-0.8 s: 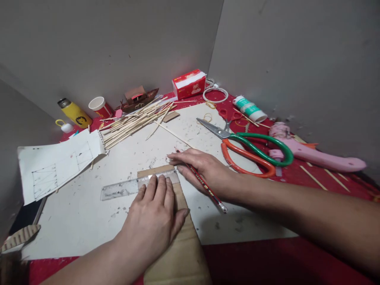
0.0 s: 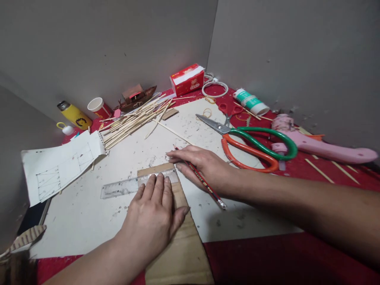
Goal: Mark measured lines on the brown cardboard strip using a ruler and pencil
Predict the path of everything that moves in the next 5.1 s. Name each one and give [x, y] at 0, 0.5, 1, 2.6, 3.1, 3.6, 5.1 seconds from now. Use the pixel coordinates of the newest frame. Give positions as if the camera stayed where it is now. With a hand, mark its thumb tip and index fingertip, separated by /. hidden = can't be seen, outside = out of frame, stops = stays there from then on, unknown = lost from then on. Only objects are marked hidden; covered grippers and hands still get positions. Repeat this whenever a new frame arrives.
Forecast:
clear plastic ruler: [140, 184] [140, 185] [138, 185] [139, 190] [138, 192] [139, 189] [138, 185]
red pencil with eraser: [201, 178] [201, 178] [198, 180] [198, 190] [199, 192] [200, 195] [203, 190]
left hand: [183, 204]/[170, 181] [184, 205]/[169, 181] [184, 206]/[168, 181] [189, 213]/[162, 183] [186, 212]/[162, 185] [186, 213]/[163, 183] [183, 208]/[164, 180]
right hand: [179, 165]/[166, 157] [179, 165]/[166, 158] [177, 166]/[164, 160] [177, 188]/[164, 179] unknown

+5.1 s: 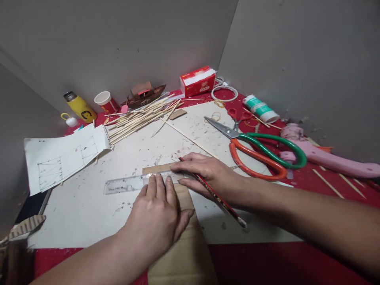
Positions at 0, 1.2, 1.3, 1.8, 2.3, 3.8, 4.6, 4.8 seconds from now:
red pencil with eraser: [211, 192] [208, 191] [208, 191] [210, 191] [212, 182] [207, 175] [200, 182] [204, 178]
left hand: [187, 208]/[170, 179] [170, 199]/[163, 181] [170, 200]/[162, 180] [184, 212]/[167, 179] [184, 212]/[168, 179] [172, 216]/[156, 180] [172, 219]/[158, 181] [173, 220]/[159, 182]
right hand: [180, 177]/[170, 170] [180, 180]/[168, 173] [180, 179]/[168, 173] [179, 180]/[171, 172] [181, 171]/[173, 162] [182, 167]/[171, 160] [180, 174]/[168, 160] [183, 165]/[171, 155]

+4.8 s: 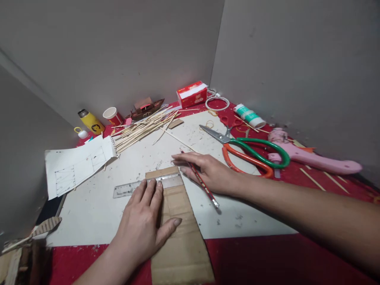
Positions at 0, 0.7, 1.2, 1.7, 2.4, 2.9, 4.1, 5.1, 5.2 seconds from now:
red pencil with eraser: [199, 179] [221, 159] [219, 163] [215, 164] [212, 170] [221, 161] [203, 144] [185, 142] [185, 142]
left hand: [175, 218]/[162, 184] [177, 219]/[165, 185] [175, 218]/[166, 181] [176, 217]/[166, 179] [187, 223]/[171, 180] [186, 224]/[173, 180] [188, 224]/[173, 181] stops
right hand: [181, 168]/[170, 160] [184, 154]/[175, 158] [184, 155]/[176, 156] [184, 156]/[176, 156] [184, 158]/[176, 154] [185, 155]/[178, 152] [172, 157]/[177, 162] [170, 158]/[173, 164] [170, 159]/[172, 165]

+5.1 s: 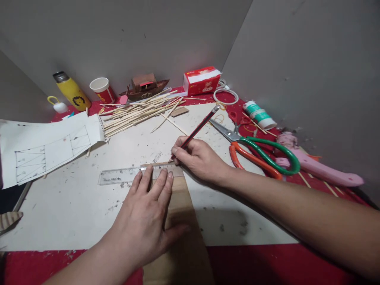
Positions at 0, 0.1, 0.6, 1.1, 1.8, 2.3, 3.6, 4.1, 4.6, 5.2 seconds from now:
red pencil with eraser: [195, 132] [194, 132] [194, 134] [193, 134] [195, 136] [195, 136] [214, 136] [224, 146] [239, 163] [214, 146]
left hand: [188, 225]/[172, 175] [188, 225]/[172, 175] [188, 225]/[172, 176] [189, 226]/[172, 176] [188, 226]/[173, 178] [189, 226]/[172, 178] [188, 226]/[172, 178] [169, 210]/[171, 180] [192, 230]/[171, 179] [185, 226]/[171, 179]

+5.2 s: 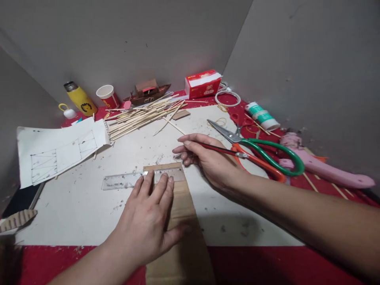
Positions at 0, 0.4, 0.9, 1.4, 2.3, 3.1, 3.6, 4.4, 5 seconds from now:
clear plastic ruler: [143, 179] [143, 179] [143, 179] [142, 179] [141, 180] [142, 180] [142, 180] [137, 181] [131, 177]
red pencil with eraser: [214, 148] [219, 145] [218, 145] [212, 148] [205, 151] [205, 151] [213, 147] [206, 159] [204, 160]
left hand: [186, 226]/[173, 181] [183, 223]/[172, 181] [187, 225]/[172, 182] [187, 223]/[173, 182] [188, 224]/[173, 184] [188, 224]/[173, 184] [187, 224]/[173, 183] [177, 214]/[166, 181] [158, 192]/[156, 177]
right hand: [182, 143]/[179, 141] [186, 137]/[179, 138] [176, 148]/[171, 148] [173, 158]/[172, 157] [175, 163]/[175, 164] [175, 163]/[175, 166] [175, 149]/[175, 151] [175, 147]/[172, 146] [175, 151]/[170, 148]

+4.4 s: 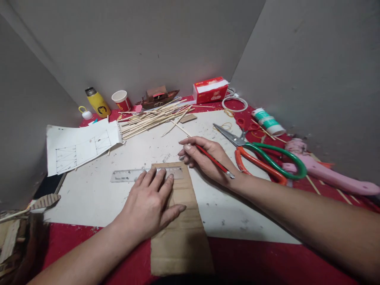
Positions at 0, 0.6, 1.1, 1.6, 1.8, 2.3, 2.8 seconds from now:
clear plastic ruler: [147, 175] [141, 171] [141, 172] [142, 174] [141, 174] [142, 173] [139, 173]
left hand: [182, 206]/[172, 177] [165, 185]/[163, 173] [162, 182]/[161, 173] [178, 203]/[167, 176] [188, 218]/[173, 180] [191, 221]/[172, 178] [186, 219]/[169, 178]
right hand: [182, 146]/[179, 146] [182, 150]/[178, 148] stops

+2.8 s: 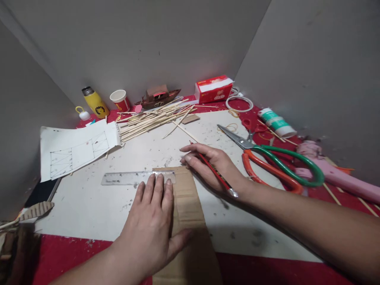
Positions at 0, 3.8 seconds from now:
left hand: [190, 231]/[171, 183] [198, 243]/[171, 189]

